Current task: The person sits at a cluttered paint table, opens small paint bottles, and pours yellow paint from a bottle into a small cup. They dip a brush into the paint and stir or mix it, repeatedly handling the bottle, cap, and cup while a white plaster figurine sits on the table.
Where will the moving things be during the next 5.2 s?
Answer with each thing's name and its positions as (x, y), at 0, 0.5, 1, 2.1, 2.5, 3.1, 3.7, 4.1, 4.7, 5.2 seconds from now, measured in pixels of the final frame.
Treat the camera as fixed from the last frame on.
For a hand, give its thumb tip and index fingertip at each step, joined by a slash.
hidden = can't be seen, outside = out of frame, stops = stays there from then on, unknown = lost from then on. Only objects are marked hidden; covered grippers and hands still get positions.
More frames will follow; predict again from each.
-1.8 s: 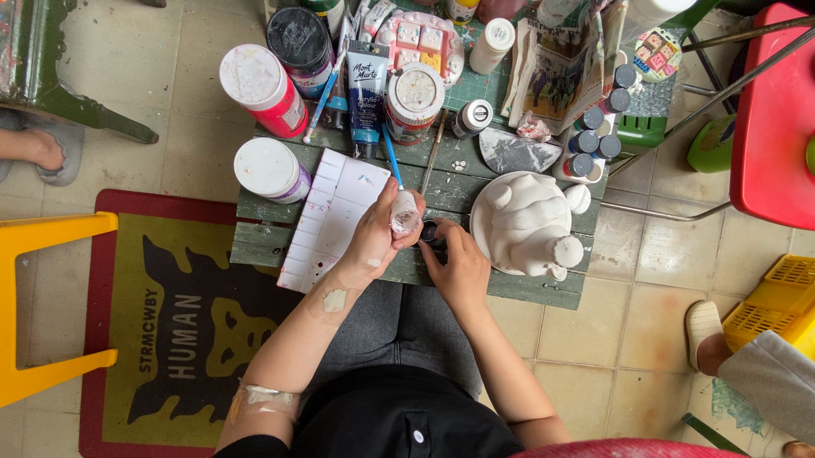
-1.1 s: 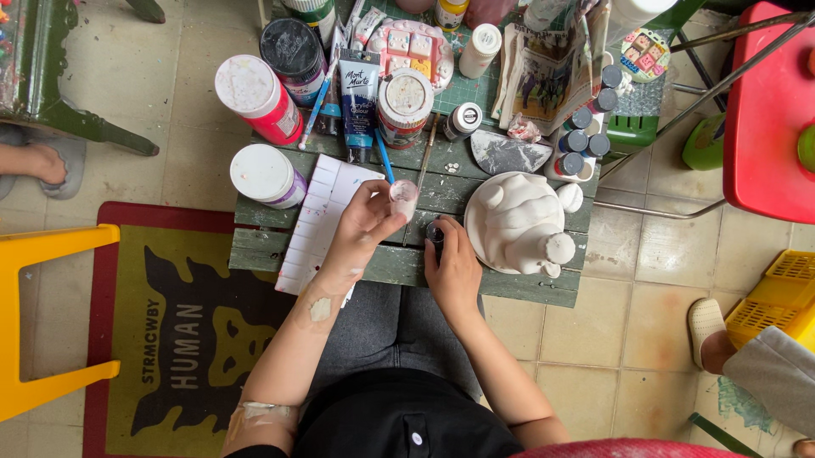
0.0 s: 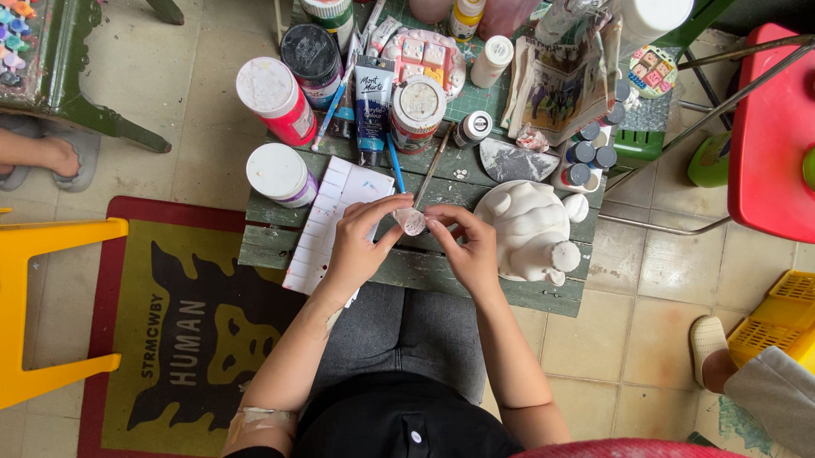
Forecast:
small clear paint cup: (410, 220) (388, 224) (395, 229) (395, 226) (405, 243) (400, 230) stops
small black cap: (428, 223) (424, 223) (424, 223) (425, 223) (435, 204) stops
yellow paint bottle: (465, 17) (465, 17) (465, 17) (465, 17) (465, 17) (465, 17) (460, 14) (476, 33) (418, 302) (423, 300)
white bottle cap with yellow inside: (470, 3) (470, 3) (470, 3) (470, 3) (470, 3) (470, 3) (480, 13) (487, 21) (449, 291) (445, 297)
left hand: (405, 228)/(408, 200) (391, 234)/(396, 204) (397, 233)/(393, 210) (401, 232)/(392, 212) (409, 252)/(403, 230) (400, 239)/(395, 209) (383, 253)/(381, 212) (375, 236)/(368, 204) (437, 304)/(430, 280) (416, 273)/(421, 277)
right hand: (432, 222)/(431, 212) (427, 249)/(431, 245) (409, 267)/(419, 265) (420, 239)/(433, 218) (427, 225)/(430, 202) (464, 181)/(470, 168) (473, 22)/outside (474, 36)/(504, 10) (451, 287)/(451, 285) (452, 274)/(442, 279)

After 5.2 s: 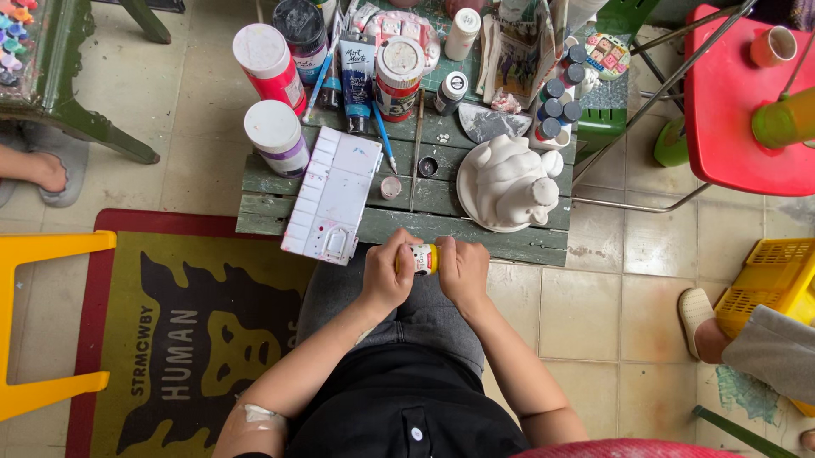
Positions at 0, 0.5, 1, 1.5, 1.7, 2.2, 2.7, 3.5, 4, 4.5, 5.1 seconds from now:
yellow paint bottle: (419, 260) (412, 266) (387, 247) (381, 237) (371, 233) (330, 197) stops
white bottle cap with yellow inside: (441, 258) (426, 250) (408, 239) (436, 229) (415, 232) (413, 224) stops
left hand: (410, 241)/(415, 247) (426, 279)/(410, 255) (409, 262)/(395, 222) (395, 255)/(387, 217) (384, 249)/(375, 214) (347, 214)/(313, 169) (386, 219)/(383, 212) (330, 154)/(324, 144) stops
right hand: (445, 238)/(436, 248) (432, 229)/(422, 242) (412, 257)/(409, 243) (432, 240)/(439, 219) (417, 245)/(423, 227) (421, 239)/(432, 213) (542, 55)/(552, 43) outside outside outside outside

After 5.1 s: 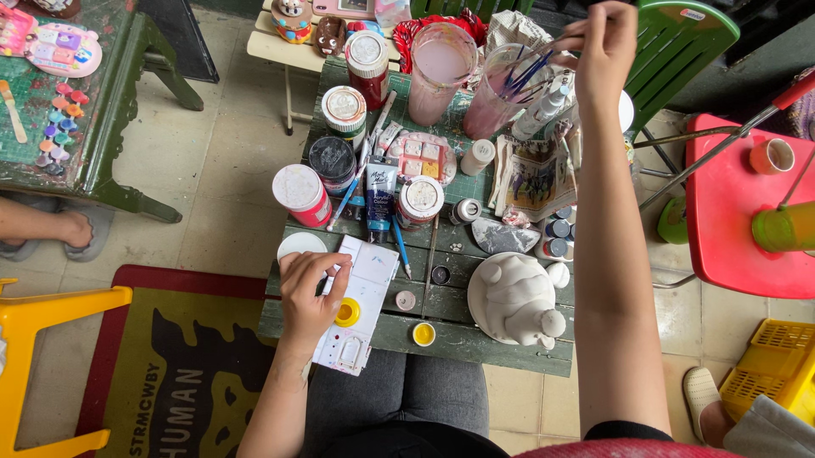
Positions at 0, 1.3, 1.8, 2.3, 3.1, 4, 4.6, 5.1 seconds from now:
yellow paint bottle: (345, 312) (345, 312) (345, 312) (345, 312) (345, 312) (353, 297) (376, 326) (382, 331)
brown-handled paintbrush: (541, 57) (567, 38) (522, 63) hidden hidden hidden hidden hidden
dark blue paintbrush: hidden hidden hidden (512, 73) (586, 36) (574, 217) (485, 349) (468, 393)
left hand: (348, 265)/(344, 259) (374, 256)/(368, 248) (374, 259)/(369, 251) (375, 258)/(369, 250) (373, 258)/(367, 250) (374, 306)/(345, 278) (381, 332)/(373, 306) (383, 334)/(380, 309)
right hand: (607, 6)/(598, 6) outside/(636, 2) (543, 31)/(550, 28) (520, 57)/(533, 47) outside/(642, 9) (611, 230)/(615, 239) (525, 359)/(534, 358) (482, 412)/(497, 417)

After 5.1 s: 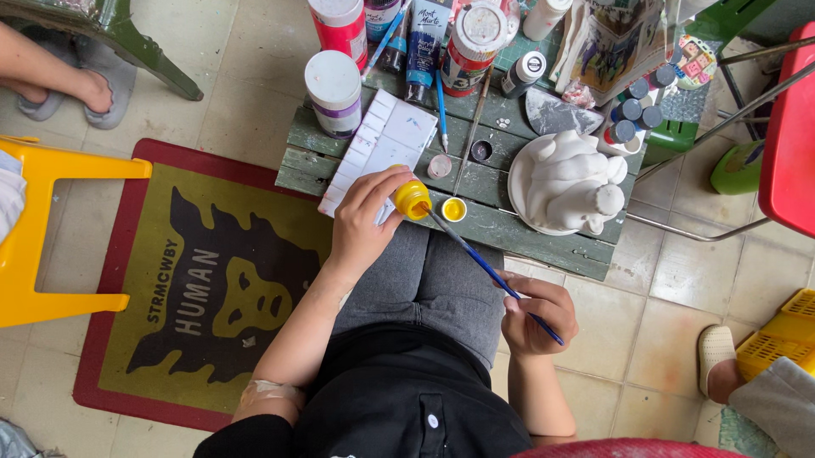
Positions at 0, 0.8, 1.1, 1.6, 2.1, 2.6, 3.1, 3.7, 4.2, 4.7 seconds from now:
small clear paint cup: (439, 167) (439, 167) (439, 167) (439, 167) (439, 167) (439, 167) (439, 167) (439, 167) (442, 177) (446, 183)
yellow paint bottle: (407, 198) (423, 209) (425, 211) (421, 208) (417, 202) (409, 186) (374, 169) stops
dark blue paintbrush: (492, 272) (506, 276) (497, 273) (484, 263) (497, 236) (502, 223) (500, 210) (495, 208) (500, 219) (509, 223)
left hand: (407, 209)/(408, 173) (419, 226)/(424, 189) (417, 222)/(425, 191) (415, 220)/(423, 189) (408, 217)/(417, 182) (404, 201)/(403, 164) (393, 188)/(361, 148) (434, 201)/(417, 188) (437, 191)/(427, 170) (432, 187)/(434, 171)
right hand: (506, 291)/(520, 300) (514, 289)/(538, 296) (498, 287)/(520, 284) (492, 282)/(501, 274) (541, 245)/(529, 243) (555, 237)/(540, 234) (544, 229)/(534, 225) (529, 230)/(523, 224) (533, 238)/(527, 233) (545, 241)/(539, 238)

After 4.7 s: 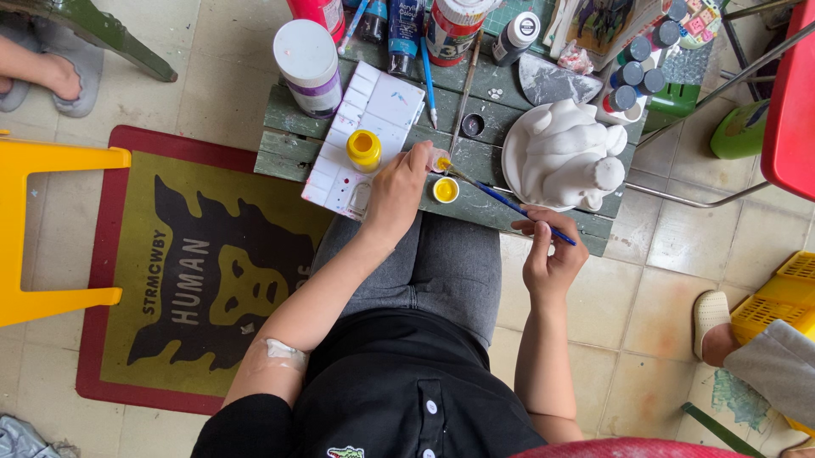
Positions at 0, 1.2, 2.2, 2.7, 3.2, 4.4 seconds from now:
yellow paint bottle: (363, 150) (363, 150) (395, 169) (398, 163) (394, 160) (374, 144)
dark blue paintbrush: (504, 201) (525, 197) (459, 219) (490, 198) (522, 192) (500, 198)
left hand: (423, 166)/(425, 149) (404, 183)/(365, 165) (381, 178)/(388, 146) (387, 174)/(390, 141) (391, 174)/(387, 138) (444, 167)/(422, 149)
right hand: (542, 218)/(535, 215) (580, 219)/(572, 215) (473, 230)/(483, 229) (543, 209)/(531, 207) (576, 215)/(567, 212) (534, 215)/(530, 212)

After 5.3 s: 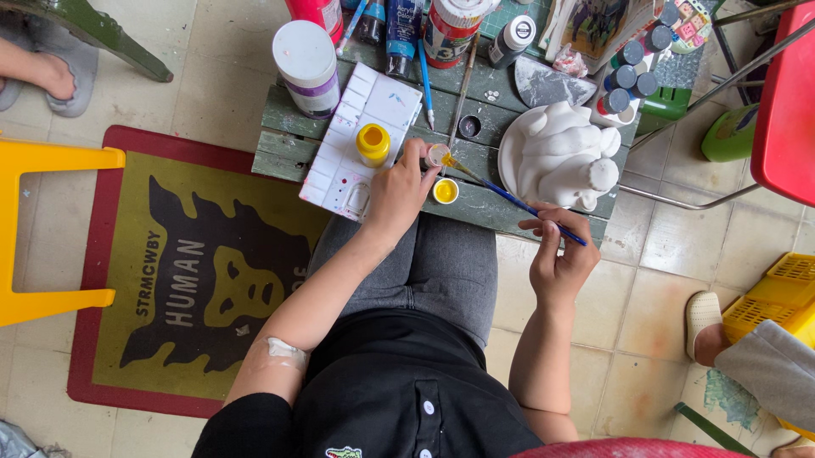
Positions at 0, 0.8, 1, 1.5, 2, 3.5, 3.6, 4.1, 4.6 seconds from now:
yellow paint bottle: (372, 145) (374, 146) (373, 152) (394, 176) (391, 178) (392, 177) (392, 177) (391, 170) (393, 143)
dark blue paintbrush: (513, 200) (535, 205) (538, 207) (527, 209) (519, 227) (456, 224) (461, 223) (469, 203) (502, 193)
left hand: (441, 168)/(421, 152) (396, 166)/(357, 131) (387, 164)/(366, 129) (387, 180)/(390, 151) (395, 188)/(384, 155) (392, 188)/(387, 154) (391, 188)/(387, 154) (385, 181)/(387, 146) (389, 159)/(384, 120)
right hand: (552, 216)/(547, 216) (592, 228)/(583, 222) (595, 231)/(586, 225) (585, 229)/(576, 225) (577, 247)/(570, 242) (471, 230)/(477, 231) (477, 229)/(480, 229) (512, 209)/(502, 207) (555, 213)/(543, 208)

